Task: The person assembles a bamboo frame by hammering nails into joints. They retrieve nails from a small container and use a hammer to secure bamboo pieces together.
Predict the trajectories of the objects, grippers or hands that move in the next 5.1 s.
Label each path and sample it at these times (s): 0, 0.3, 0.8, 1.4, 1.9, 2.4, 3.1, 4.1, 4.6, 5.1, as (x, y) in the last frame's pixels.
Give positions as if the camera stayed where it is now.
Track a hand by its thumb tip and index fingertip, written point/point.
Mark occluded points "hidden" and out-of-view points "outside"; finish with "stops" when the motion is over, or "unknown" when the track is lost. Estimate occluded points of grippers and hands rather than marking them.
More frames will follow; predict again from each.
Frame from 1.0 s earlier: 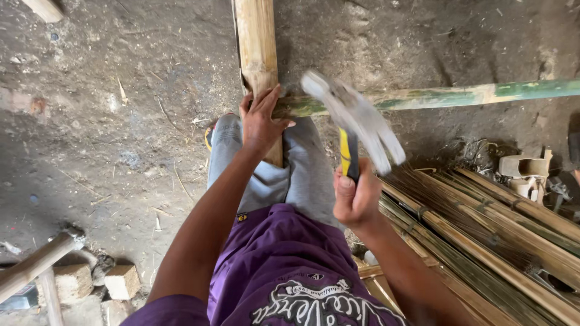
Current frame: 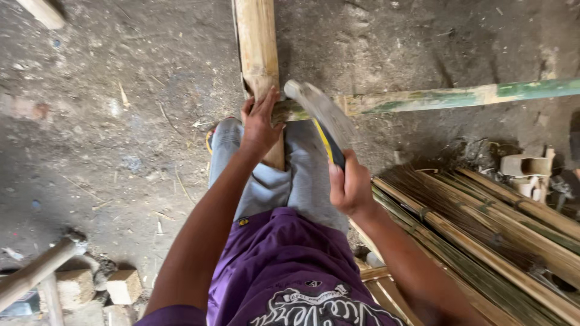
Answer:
claw hammer with yellow and black handle: (328, 140) (330, 116) outside outside outside outside outside (313, 148) (318, 147) (327, 152)
left hand: (283, 123)/(272, 84) (284, 118)/(273, 78) (293, 114)/(296, 95) outside outside outside outside (293, 106)/(288, 104) (285, 108)/(282, 105) (295, 108)/(293, 107)
right hand: (333, 155)/(335, 151) (327, 135)/(333, 137) (271, 7)/(276, 26) outside outside outside outside (310, 158)/(297, 161) (316, 157)/(303, 161) (322, 162)/(309, 164)

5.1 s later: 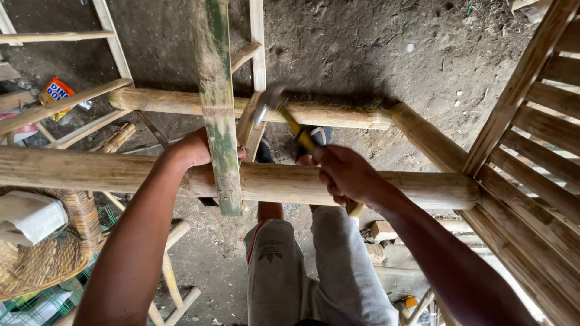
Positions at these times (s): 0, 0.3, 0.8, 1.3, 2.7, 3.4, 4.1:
claw hammer with yellow and black handle: (304, 138) (295, 146) (337, 111) (356, 99) (347, 111) (285, 161) outside
left hand: (243, 151)/(244, 142) (243, 153)/(245, 138) (229, 129)/(233, 129) (231, 126)/(234, 134) (226, 122)/(232, 130) (221, 118)/(228, 128) outside/(316, 299)
right hand: (314, 155)/(312, 172) (311, 158)/(313, 174) (345, 129)/(337, 147) (344, 134)/(334, 144) (335, 146)/(326, 155) (290, 181)/(293, 193) outside

